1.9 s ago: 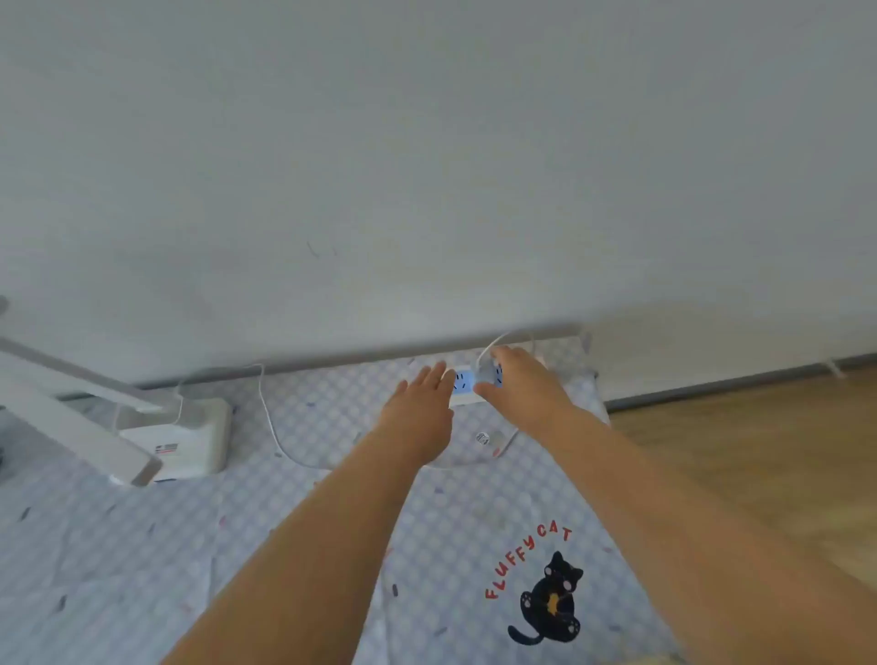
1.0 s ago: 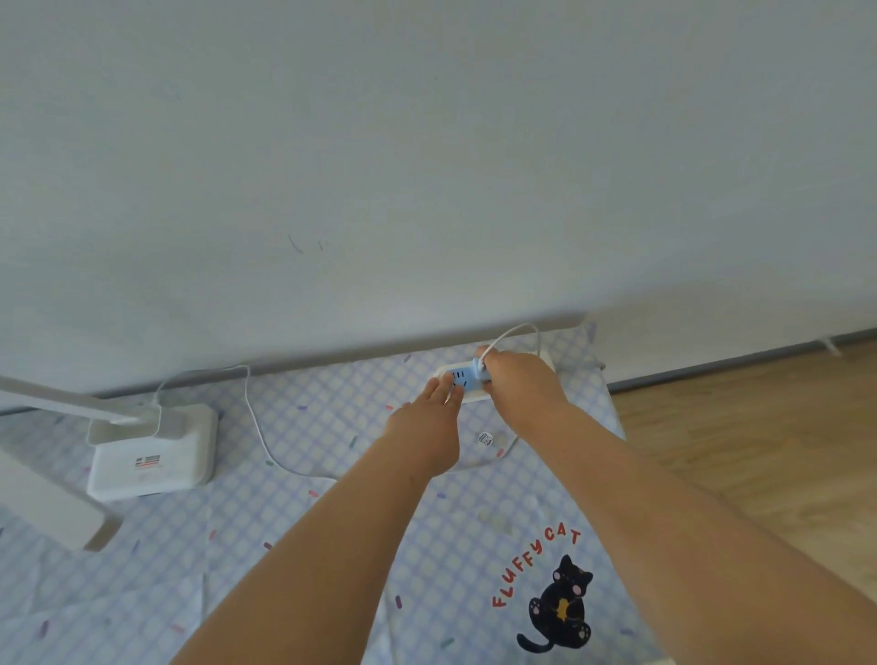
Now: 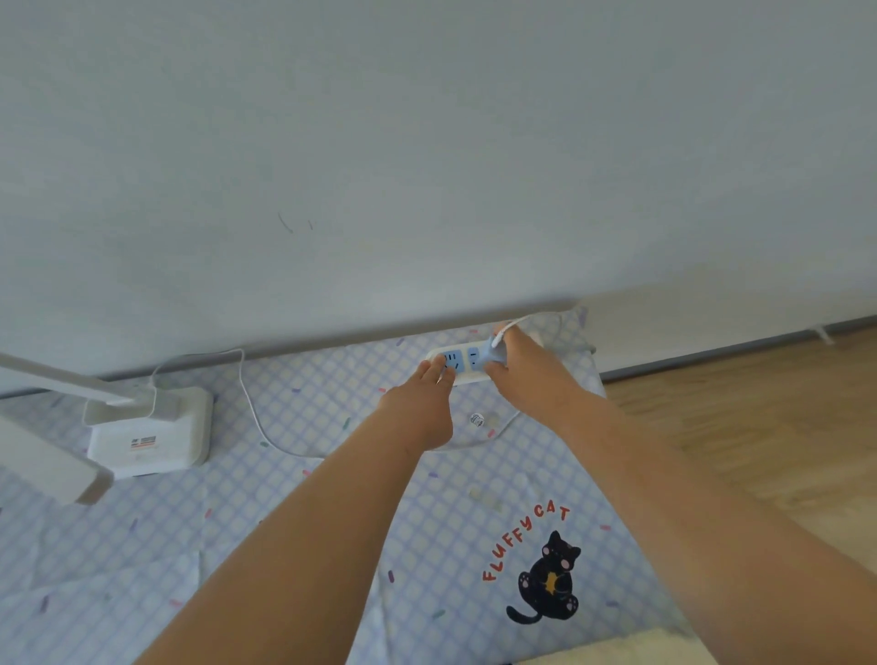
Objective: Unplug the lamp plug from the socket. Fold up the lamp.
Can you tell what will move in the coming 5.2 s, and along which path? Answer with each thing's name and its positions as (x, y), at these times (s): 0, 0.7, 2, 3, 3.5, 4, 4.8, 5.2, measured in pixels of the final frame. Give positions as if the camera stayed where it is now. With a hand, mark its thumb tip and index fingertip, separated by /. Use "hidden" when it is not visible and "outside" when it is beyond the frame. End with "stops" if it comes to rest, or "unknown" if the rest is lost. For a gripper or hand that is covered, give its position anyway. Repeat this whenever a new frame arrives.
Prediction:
white folding desk lamp: (121, 403) (121, 403) (121, 403) (121, 403) (95, 370) (110, 368) (174, 379) (210, 409)
white power cord with light blue plug: (495, 352) (505, 453) (508, 460) stops
left hand: (434, 409)/(448, 359) (444, 451)/(463, 397) (337, 486)/(347, 421) (91, 466)/(74, 415) (104, 454)/(72, 405) (108, 446)/(72, 405) (193, 459)/(155, 408) (206, 496)/(187, 430)
right hand: (492, 358)/(496, 344) (500, 444)/(505, 433) (422, 439)/(417, 406) (185, 429)/(208, 398) (177, 419)/(188, 392) (177, 421)/(174, 403) (222, 469)/(229, 454) (257, 485)/(245, 490)

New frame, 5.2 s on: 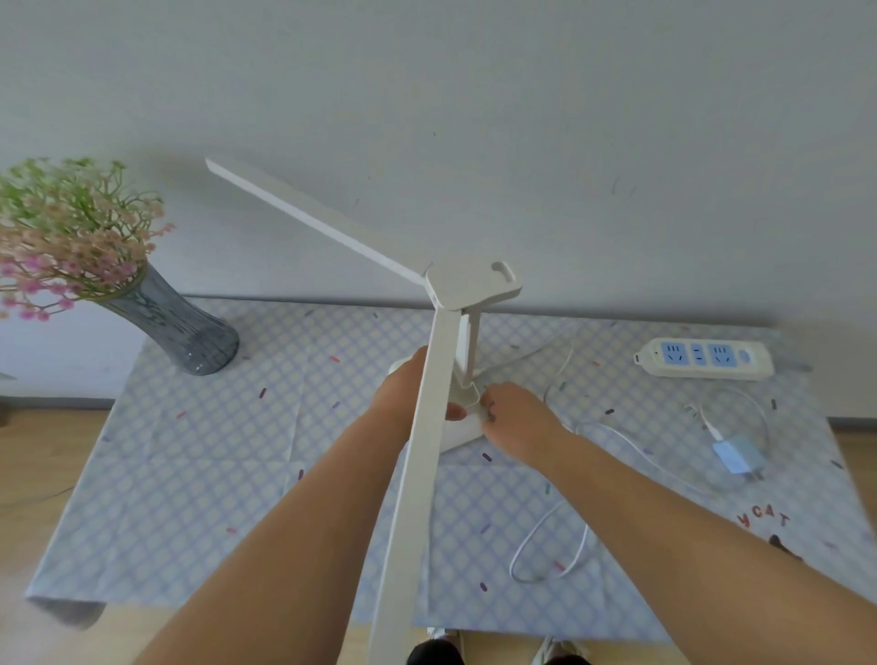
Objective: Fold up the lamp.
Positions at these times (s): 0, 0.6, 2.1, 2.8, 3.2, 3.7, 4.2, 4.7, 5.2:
white power cord with light blue plug: (737, 454) (736, 452) (732, 453) (740, 447) (748, 456) (786, 463) (618, 480) stops
left hand: (467, 415)/(445, 357) (468, 420)/(445, 355) (471, 417)/(453, 357) (473, 420)/(450, 357) (468, 406)/(432, 356) (483, 404)/(454, 363) (443, 406)/(417, 361) (389, 362)/(383, 298) (458, 332)/(407, 235)
right hand: (495, 420)/(486, 422) (493, 379)/(483, 370) (497, 370)/(493, 361) (539, 363)/(528, 351) (543, 380)/(528, 361) (582, 376)/(565, 365) (574, 335)/(556, 316) (550, 294)/(532, 231) (487, 322)/(465, 242)

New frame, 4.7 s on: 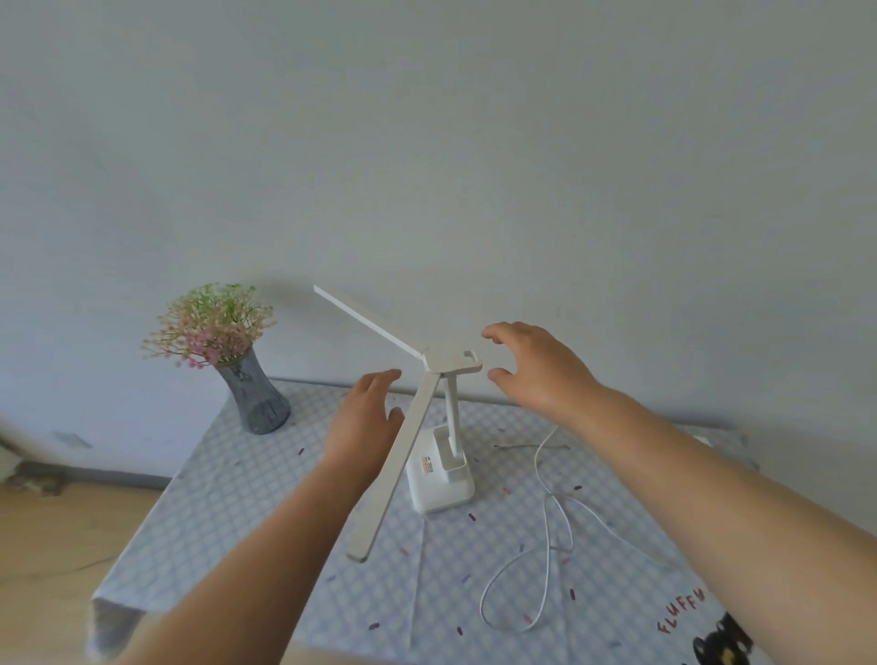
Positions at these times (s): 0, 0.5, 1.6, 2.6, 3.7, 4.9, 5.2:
left hand: (395, 406)/(396, 366) (432, 375)/(410, 326) (433, 399)/(414, 329) (415, 385)/(412, 344) (430, 364)/(413, 365) (414, 379)/(396, 363) (410, 385)/(397, 358)
right hand: (493, 365)/(484, 329) (454, 378)/(444, 333) (440, 381)/(446, 351) (442, 380)/(452, 356) (441, 383)/(449, 359) (436, 389)/(447, 402) (441, 398)/(448, 397)

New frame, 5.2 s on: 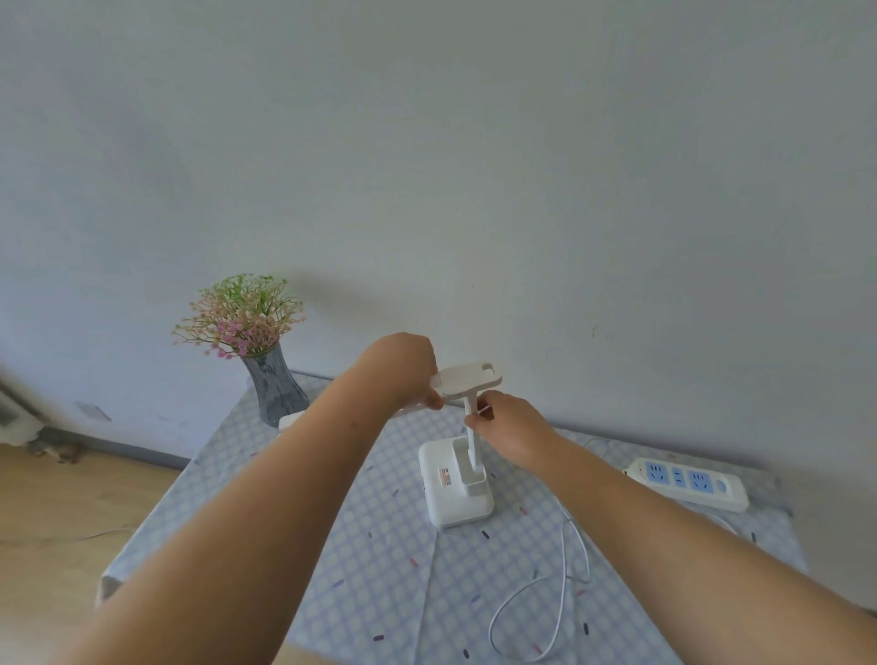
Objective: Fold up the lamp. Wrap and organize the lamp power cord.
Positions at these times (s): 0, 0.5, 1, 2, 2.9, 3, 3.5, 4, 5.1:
white power cord with light blue plug: (567, 562) (567, 562) (567, 562) (567, 562) (567, 562) (567, 562) (567, 562) (724, 576) (725, 542)
left hand: (439, 398)/(427, 368) (446, 411)/(442, 385) (463, 419)/(460, 397) (462, 431)/(453, 403) (489, 495)/(478, 466) (510, 498)/(497, 462) (598, 510)/(594, 479) (643, 535)/(642, 506) (651, 495)/(664, 476)
right hand: (467, 413)/(473, 411) (476, 424)/(474, 417) (493, 426)/(487, 425) (476, 433)/(478, 427) (564, 462)/(546, 451) (582, 465)/(563, 455) (684, 517)/(666, 498) (722, 558)/(718, 532) (724, 541)/(708, 538)

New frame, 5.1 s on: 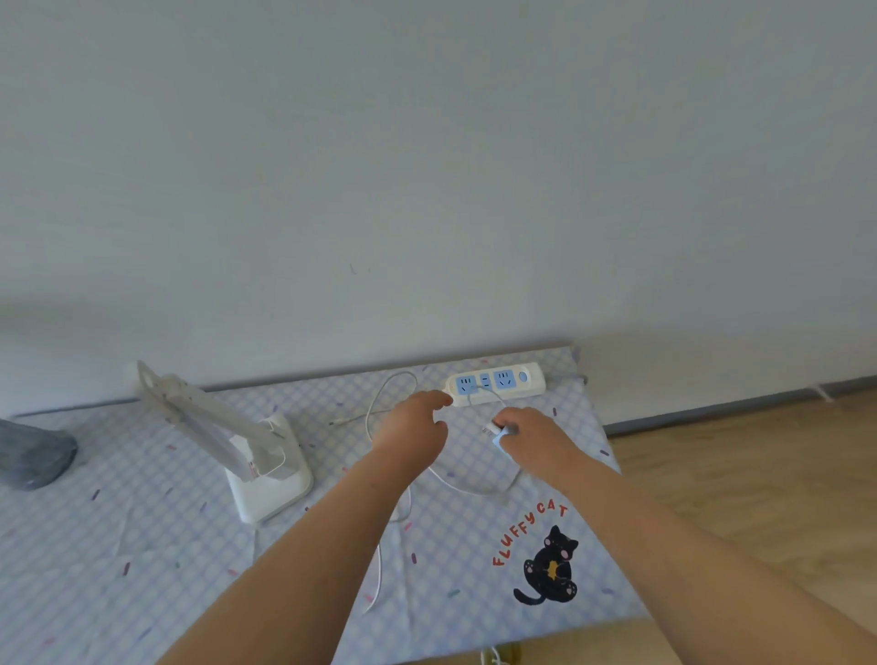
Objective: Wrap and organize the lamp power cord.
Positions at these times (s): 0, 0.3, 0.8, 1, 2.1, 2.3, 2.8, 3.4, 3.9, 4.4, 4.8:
white power cord with light blue plug: (503, 439) (498, 429) (486, 386) (479, 375) (470, 368) (473, 369) (474, 369) (470, 380) (469, 371) (476, 357) (461, 352)
left hand: (435, 420)/(450, 394) (437, 391)/(453, 358) (407, 356)/(402, 369) (398, 341)/(394, 353) (391, 391)/(390, 384) (393, 419)/(389, 426) (394, 419)/(383, 409) (424, 404)/(424, 380) (386, 377)/(381, 378) (365, 386)/(369, 379) (353, 338)/(363, 331)
right hand: (507, 436)/(494, 438) (488, 422)/(483, 426) (443, 368)/(466, 379) (445, 371)/(494, 377) (441, 352)/(438, 369) (438, 332)/(429, 345) (440, 341)/(430, 351) (427, 356)/(445, 376) (436, 353)/(441, 364) (441, 335)/(444, 344) (449, 349)/(447, 353)

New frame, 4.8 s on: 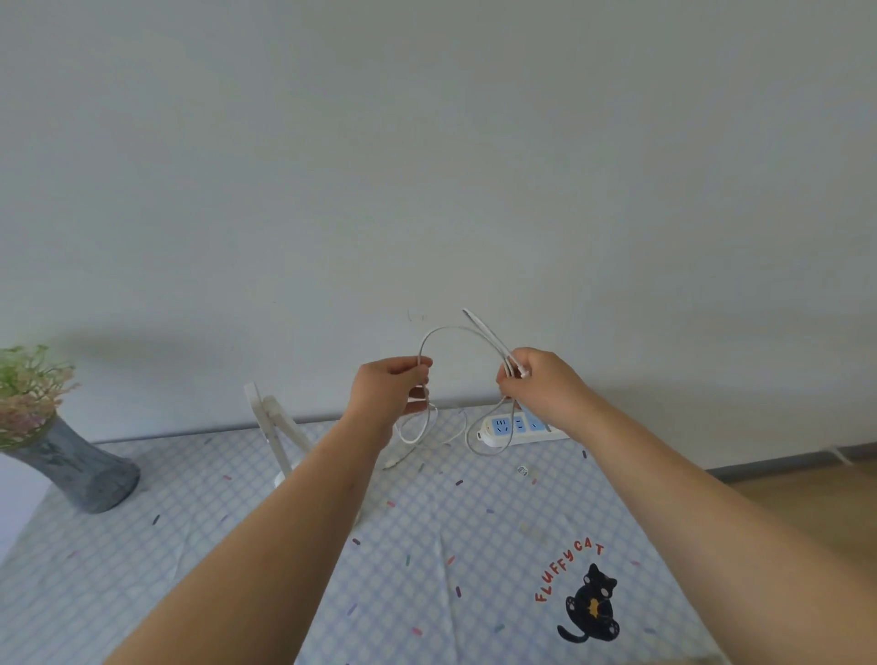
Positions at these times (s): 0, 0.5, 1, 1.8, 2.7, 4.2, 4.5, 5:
white power cord with light blue plug: (513, 387) (493, 374) (513, 369) (526, 376) (526, 375) (493, 364) (488, 358) (513, 341)
left hand: (423, 371)/(431, 365) (461, 335)/(463, 330) (412, 371)/(424, 354) (444, 381)/(444, 367) (487, 398)/(500, 384) (443, 334)/(456, 338) (456, 328)/(462, 325) (439, 388)/(441, 401)
right hand: (506, 381)/(503, 385) (463, 383)/(472, 384) (486, 343)/(481, 356) (496, 365)/(494, 368) (499, 356)/(505, 364) (463, 364)/(466, 364) (461, 362)/(473, 364) (484, 321)/(480, 322)

